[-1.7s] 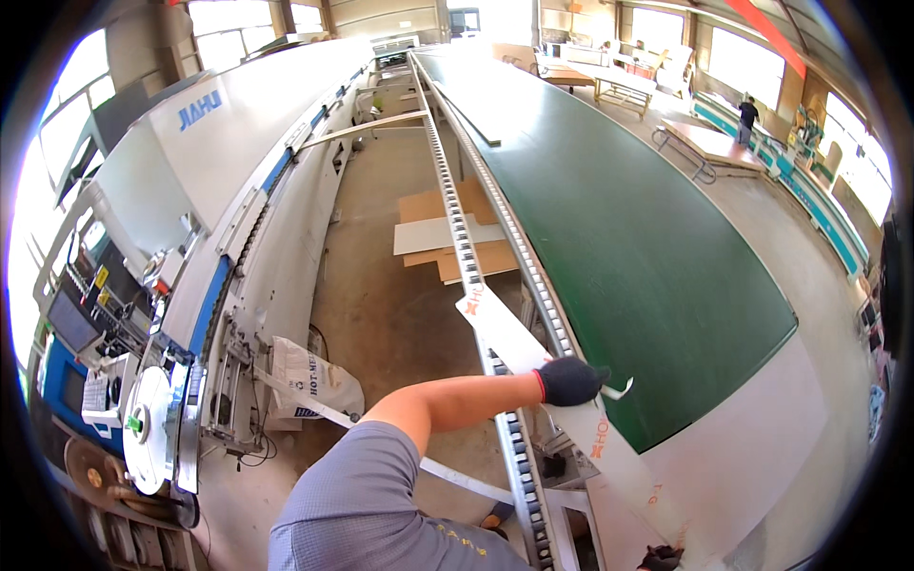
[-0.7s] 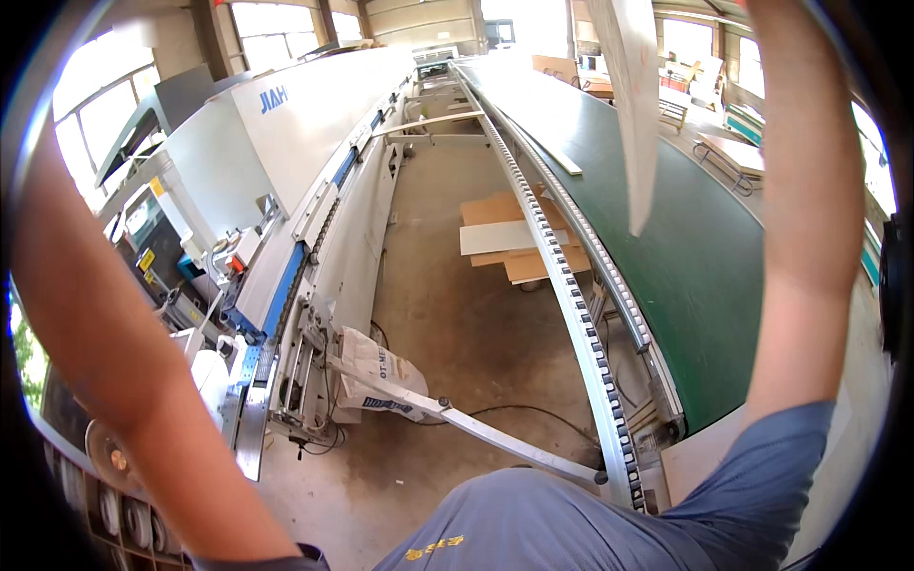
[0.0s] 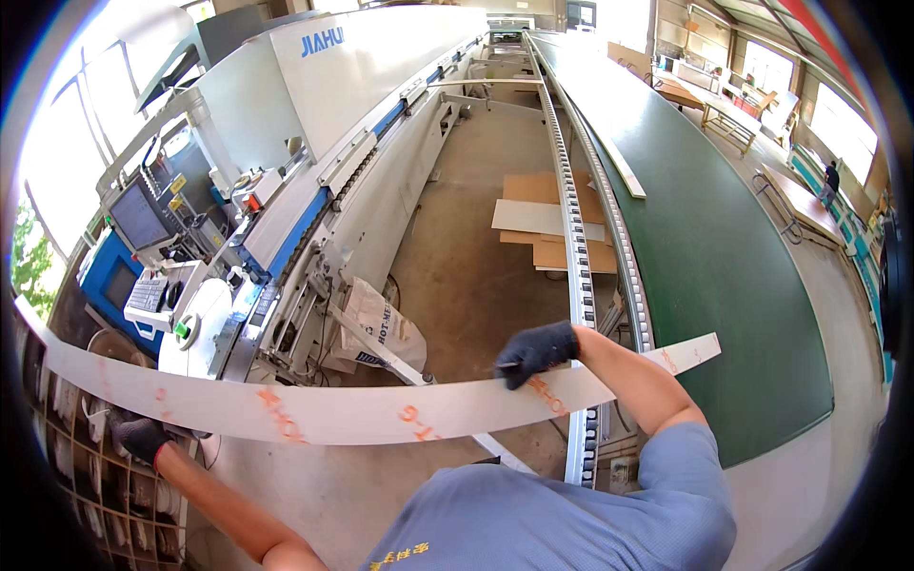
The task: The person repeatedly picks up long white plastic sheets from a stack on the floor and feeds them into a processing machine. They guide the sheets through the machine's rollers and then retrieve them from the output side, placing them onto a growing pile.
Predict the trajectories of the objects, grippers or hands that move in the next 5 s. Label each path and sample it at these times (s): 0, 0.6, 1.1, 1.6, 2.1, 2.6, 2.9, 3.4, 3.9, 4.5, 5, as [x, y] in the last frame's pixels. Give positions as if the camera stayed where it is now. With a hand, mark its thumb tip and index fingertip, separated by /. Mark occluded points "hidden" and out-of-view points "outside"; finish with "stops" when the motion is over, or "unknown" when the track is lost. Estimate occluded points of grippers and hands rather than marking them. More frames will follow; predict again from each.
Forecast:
long white strip with orange print: [307, 414] [435, 410] [360, 373] [328, 354] [327, 341] [334, 329] [339, 320] [355, 286] [571, 153] stops
white edge-band scrap: hidden [333, 384] [321, 354] [290, 313] [293, 306] [301, 293] [307, 284] [323, 255] [318, 280] hidden hidden
small metal scraper blade: [506, 371] [547, 363] [389, 387] [359, 366] [364, 354] [374, 342] [377, 331] [387, 293] [402, 269] [444, 441] [440, 449]
left hand: [128, 391]/[131, 380] [346, 408]/[351, 404] [321, 378]/[326, 380] [287, 325]/[286, 324] [291, 321]/[287, 321] [299, 308]/[294, 308] [304, 300]/[300, 299] [320, 269]/[316, 270] [312, 297]/[313, 300] [355, 368]/[360, 368] [364, 392]/[365, 395]
right hand: [512, 390]/[507, 384] [551, 362]/[554, 348] [396, 398]/[379, 358] [361, 378]/[352, 346] [366, 365]/[358, 337] [378, 354]/[368, 326] [379, 343]/[371, 317] [391, 305]/[380, 282] [401, 283]/[399, 255] [436, 450]/[453, 431] [429, 458]/[448, 442]

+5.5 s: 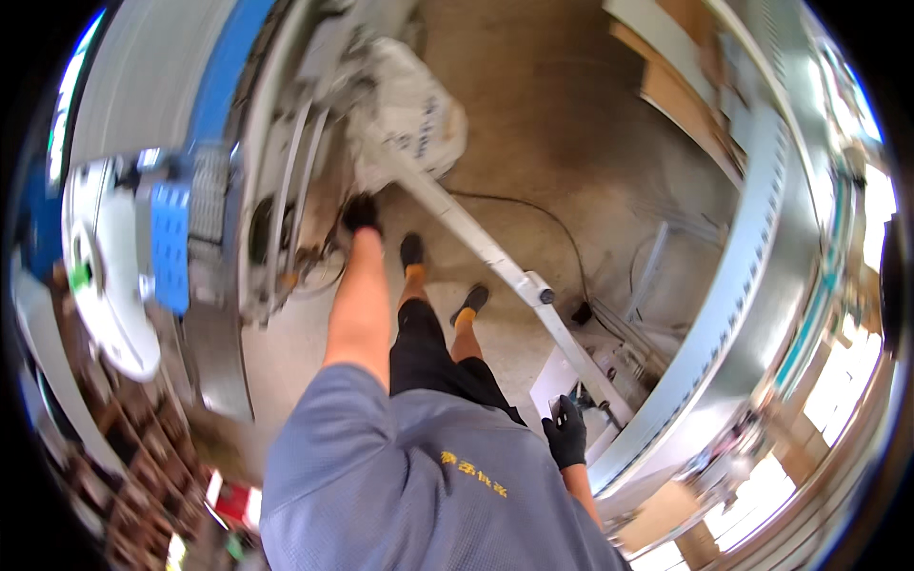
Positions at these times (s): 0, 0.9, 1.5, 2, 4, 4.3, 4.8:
long white strip with orange print: hidden [725, 357] [690, 353] [720, 421] [650, 424] [657, 441] [645, 446]
white edge-band scrap: hidden hidden hidden hidden [567, 358] [546, 362] [558, 378]
small metal scraper blade: [558, 410] [629, 435] [636, 432] [676, 485] [618, 441] [621, 450] [597, 401]
left hand: [366, 198]/[363, 198] [698, 371]/[713, 364] [687, 348]/[704, 347] [722, 421]/[746, 412] [541, 389]/[588, 339] [539, 389]/[549, 351] [540, 414]/[527, 389]
right hand: [545, 421]/[563, 399] [641, 436]/[635, 421] [644, 435]/[642, 423] [678, 484]/[681, 475] [631, 443]/[625, 426] [609, 450]/[627, 437] [584, 416]/[616, 384]

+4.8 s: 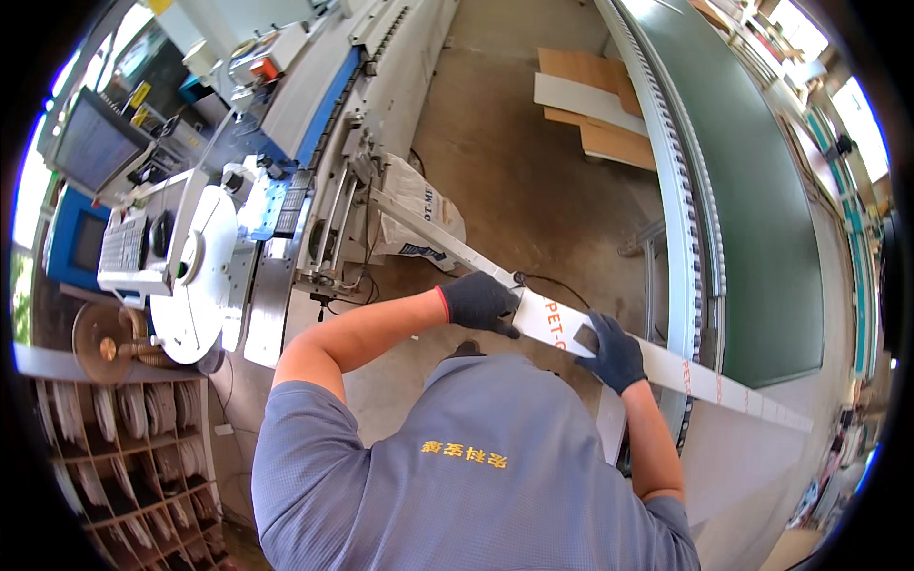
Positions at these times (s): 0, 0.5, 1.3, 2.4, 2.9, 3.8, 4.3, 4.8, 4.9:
long white strip with orange print: [657, 365] [659, 349] [421, 270] [342, 250] [346, 232] [372, 162] [444, 108] [471, 70] [471, 70]
white edge-band scrap: [517, 290] [407, 293] [366, 285] [312, 279] [311, 262] [335, 189] [356, 169] [393, 246] [396, 248]
small metal scraper blade: [586, 338] [607, 332] [466, 279] [382, 254] [384, 238] [403, 167] [402, 122] [397, 225] [399, 221]
left hand: [514, 332]/[498, 312] [429, 297]/[415, 302] [366, 272]/[379, 259] [309, 266]/[317, 254] [306, 251]/[321, 238] [333, 178]/[345, 168] [368, 164]/[379, 175] [402, 254]/[410, 265] [403, 259]/[410, 271]
right hand: [580, 361]/[595, 315] [597, 354]/[620, 309] [466, 306]/[471, 258] [383, 277]/[385, 233] [384, 258]/[387, 219] [404, 188]/[405, 154] [399, 138]/[406, 110] [394, 240]/[394, 244] [396, 237]/[396, 241]

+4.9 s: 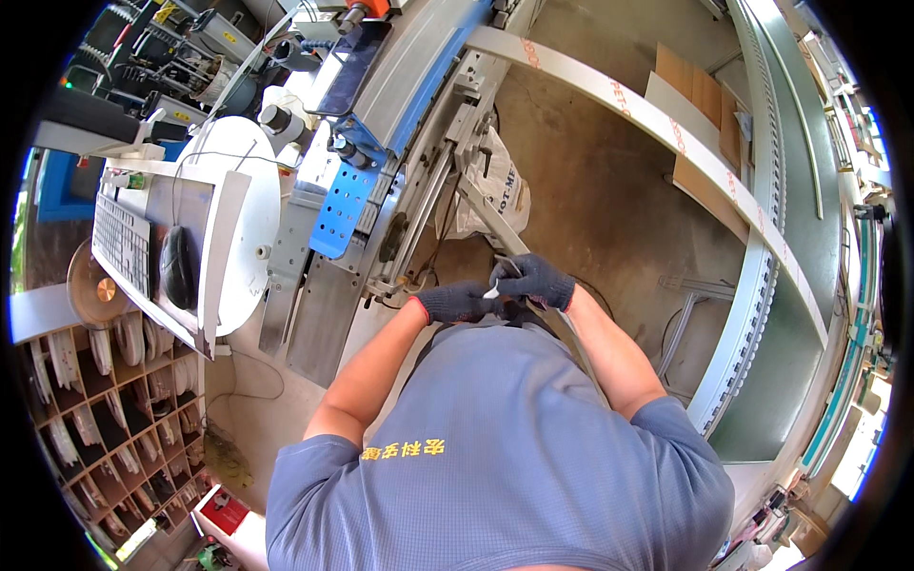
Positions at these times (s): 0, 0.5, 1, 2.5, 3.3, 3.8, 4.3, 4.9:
white edge-band scrap: [493, 291] [481, 258] hidden hidden hidden hidden hidden hidden
small metal scraper blade: [507, 266] [518, 246] [576, 293] [636, 409] [665, 472] [664, 471] [666, 477] [666, 479]
left hand: [497, 307]/[497, 314] [474, 267]/[482, 276] [440, 248]/[446, 250] [431, 357]/[432, 352] [544, 399]/[547, 395] [538, 353]/[530, 358] [540, 345]/[533, 348] [523, 338]/[515, 341]
right hand: [500, 288]/[496, 288] [511, 251]/[516, 251] [567, 298]/[574, 296] [628, 408]/[630, 409] [662, 470]/[655, 471] [662, 468]/[653, 468] [665, 474]/[655, 473] [663, 475]/[656, 476]

